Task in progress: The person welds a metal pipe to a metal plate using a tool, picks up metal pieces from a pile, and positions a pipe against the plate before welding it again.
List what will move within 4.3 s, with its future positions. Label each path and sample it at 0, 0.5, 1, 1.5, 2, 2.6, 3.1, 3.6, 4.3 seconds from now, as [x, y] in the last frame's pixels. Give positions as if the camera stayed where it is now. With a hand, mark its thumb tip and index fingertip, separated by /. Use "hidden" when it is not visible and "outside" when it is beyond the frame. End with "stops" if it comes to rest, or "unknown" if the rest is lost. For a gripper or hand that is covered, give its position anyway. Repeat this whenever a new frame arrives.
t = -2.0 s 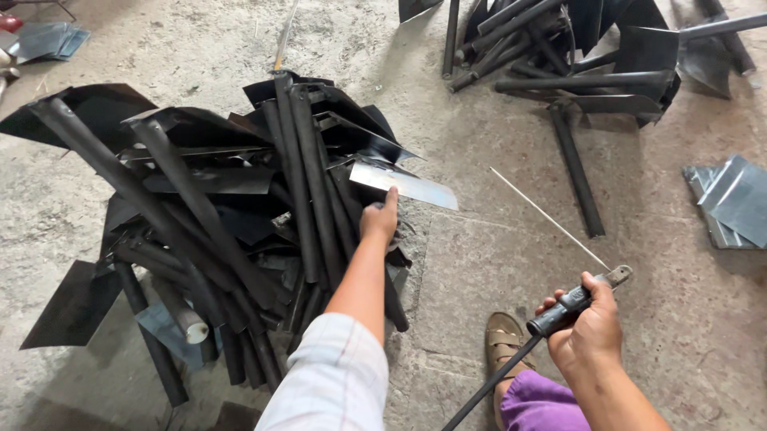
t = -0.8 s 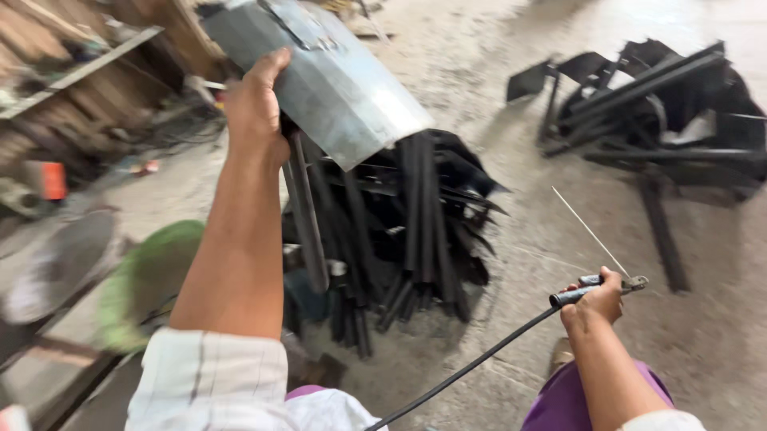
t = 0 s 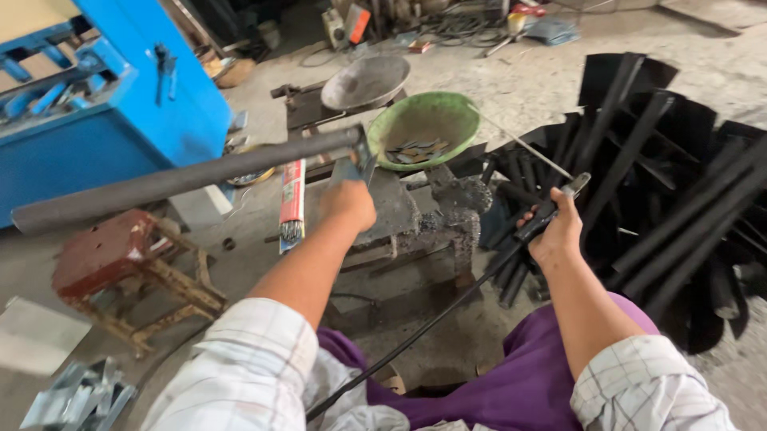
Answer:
metal hoe blade with pipe handle: [300, 148] [312, 175] [349, 172] [337, 166] stops
welding electrode holder with rod and cable: [549, 210] [496, 196] [494, 196] [428, 205] [433, 199] stops
small dark welding glass: hidden hidden [339, 227] [311, 269] [308, 268] [314, 273] stops
left hand: [363, 207]/[360, 200] [382, 219]/[373, 213] [358, 223]/[341, 229] [327, 275]/[316, 270] [325, 270]/[318, 270] [328, 267]/[325, 273] stops
right hand: [557, 188]/[547, 203] [495, 178]/[494, 186] [472, 196]/[486, 187] [404, 224]/[433, 187] [408, 208]/[428, 179] [417, 205]/[428, 185] [417, 207]/[427, 181] [420, 206]/[433, 181] [419, 208]/[428, 185]

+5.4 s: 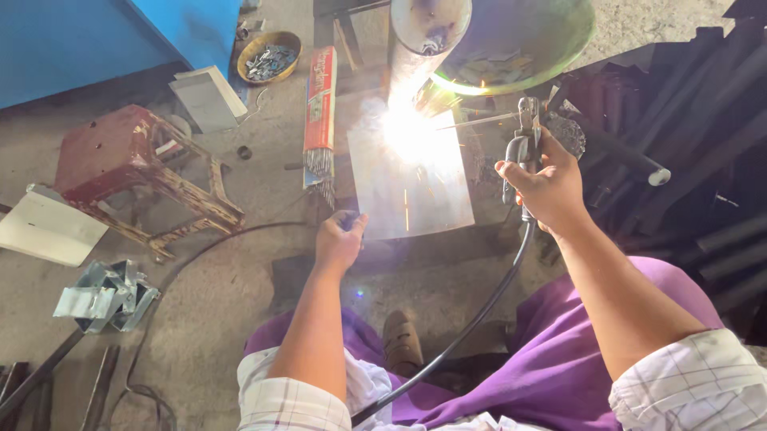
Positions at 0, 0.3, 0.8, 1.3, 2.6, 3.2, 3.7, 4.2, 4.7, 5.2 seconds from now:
welding electrode holder with rod and cable: [525, 147] [524, 149] [517, 151] [511, 154] [373, 200] [366, 178] [364, 168] [364, 164] stops
small dark welding glass: [345, 219] [344, 218] [345, 220] [347, 216] [257, 190] stops
left hand: [365, 217]/[362, 222] [364, 214]/[363, 227] [365, 216]/[362, 227] [363, 213]/[359, 218] [256, 172]/[267, 174] [252, 169]/[266, 172] stops
right hand: [500, 165]/[515, 129] [500, 170]/[512, 133] [491, 173]/[511, 135] [486, 181]/[506, 141] [383, 216]/[371, 187] [373, 192]/[364, 169] [376, 189]/[366, 158] [375, 187]/[369, 157] stops

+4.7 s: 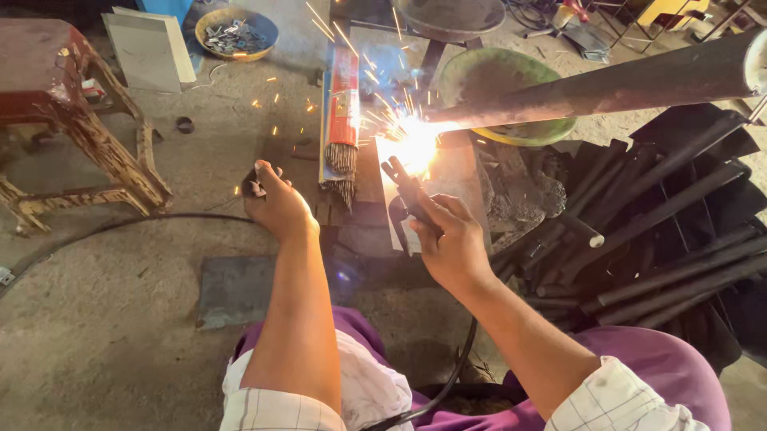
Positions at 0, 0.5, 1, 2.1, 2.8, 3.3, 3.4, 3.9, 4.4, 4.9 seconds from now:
metal hoe blade with pipe handle: [465, 117] [465, 117] [465, 117] [465, 117] [465, 117] [465, 117] [465, 117] [452, 128] [398, 164] [379, 173]
welding electrode holder with rod and cable: [410, 195] [412, 195] [409, 196] [410, 198] [412, 207] [569, 208] [597, 214] [719, 238] [613, 215] [556, 222]
left hand: [259, 162]/[268, 165] [258, 161]/[267, 163] [257, 160]/[266, 162] [257, 160]/[269, 163] [260, 164]/[270, 168] [441, 151]/[435, 99] [501, 147]/[523, 69] [529, 46]/[505, 40] [344, 79]/[329, 74] [285, 132]/[276, 130]
right hand: [415, 222]/[419, 190] [418, 223]/[421, 190] [416, 224]/[419, 193] [416, 225]/[419, 193] [423, 234]/[426, 204] [562, 224]/[566, 206] [598, 222]/[590, 203] [711, 236]/[704, 228] [573, 268]/[635, 203] [528, 265]/[573, 206]

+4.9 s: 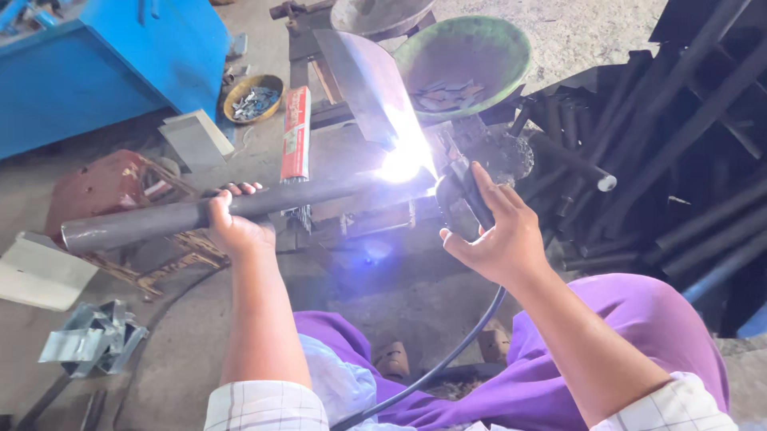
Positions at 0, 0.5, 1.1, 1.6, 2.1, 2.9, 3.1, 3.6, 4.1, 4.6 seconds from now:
metal hoe blade with pipe handle: [342, 187] [339, 186] [335, 184] [333, 191] [318, 196] [335, 192] [334, 193] [336, 193] [334, 192] [333, 186]
welding electrode holder with rod and cable: [465, 186] [447, 187] [439, 186] [439, 184] [447, 191] [444, 182] [442, 181] [442, 181] [473, 167] [444, 179]
left hand: [225, 193]/[221, 194] [223, 196]/[226, 197] [227, 196]/[228, 197] [224, 197]/[227, 199] [224, 202]/[230, 204] [225, 205]/[228, 208] [225, 208]/[226, 208] [225, 207]/[228, 207] [226, 207]/[227, 209] [225, 200]/[233, 201]
right hand: [450, 237]/[480, 164] [434, 236]/[458, 166] [431, 233]/[462, 161] [427, 227]/[444, 167] [432, 223]/[460, 163] [429, 235]/[457, 165] [427, 234]/[456, 164] [428, 232]/[456, 165] [444, 199]/[482, 152] [427, 232]/[461, 165]

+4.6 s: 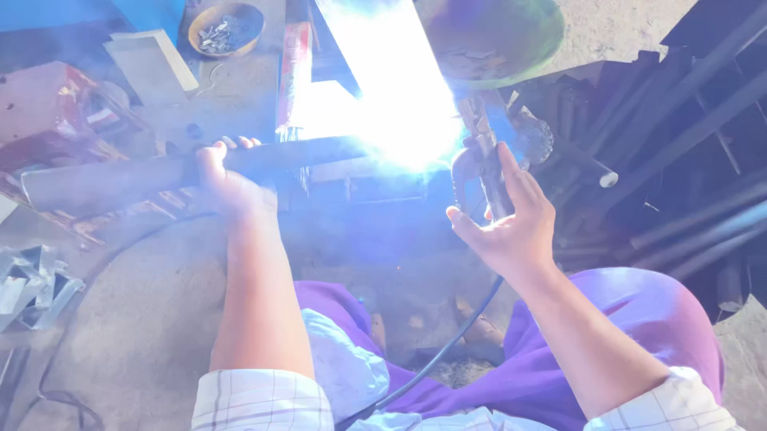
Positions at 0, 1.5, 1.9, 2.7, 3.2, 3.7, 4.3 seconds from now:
metal hoe blade with pipe handle: [336, 148] [463, 177] [466, 174] [463, 185] [462, 181] [458, 180] [463, 185]
welding electrode holder with rod and cable: [483, 156] [472, 129] [471, 126] [477, 120] [477, 120] [473, 121] [479, 127]
left hand: [218, 147]/[226, 150] [559, 311]/[575, 295] [557, 303]/[565, 293] [548, 308]/[559, 293] [558, 303]/[567, 290] stops
right hand: [454, 212]/[506, 143] [482, 198]/[485, 111] [485, 193]/[487, 112] [485, 190]/[494, 107] [486, 192]/[498, 107] [484, 191]/[492, 111] [491, 195]/[496, 115]

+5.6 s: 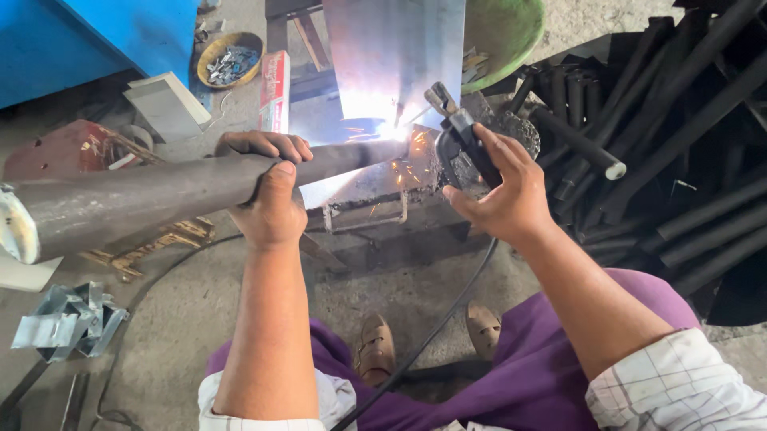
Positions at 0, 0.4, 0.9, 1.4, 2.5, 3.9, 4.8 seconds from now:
metal hoe blade with pipe handle: [342, 158] [336, 161] [338, 159] [332, 148] [322, 134] [317, 129] [321, 122]
welding electrode holder with rod and cable: [463, 134] [466, 133] [467, 136] [464, 138] [462, 141] [460, 170] [456, 183]
left hand: [290, 163]/[264, 152] [282, 167]/[260, 152] [280, 157]/[255, 145] [274, 133]/[252, 115] [257, 94]/[240, 85] [238, 81]/[228, 81] [243, 71]/[242, 80]
right hand: [450, 191]/[479, 123] [455, 191]/[483, 125] [452, 192]/[482, 127] [455, 194]/[482, 129] [452, 196]/[482, 134] [443, 218]/[474, 150] [434, 226]/[464, 167]

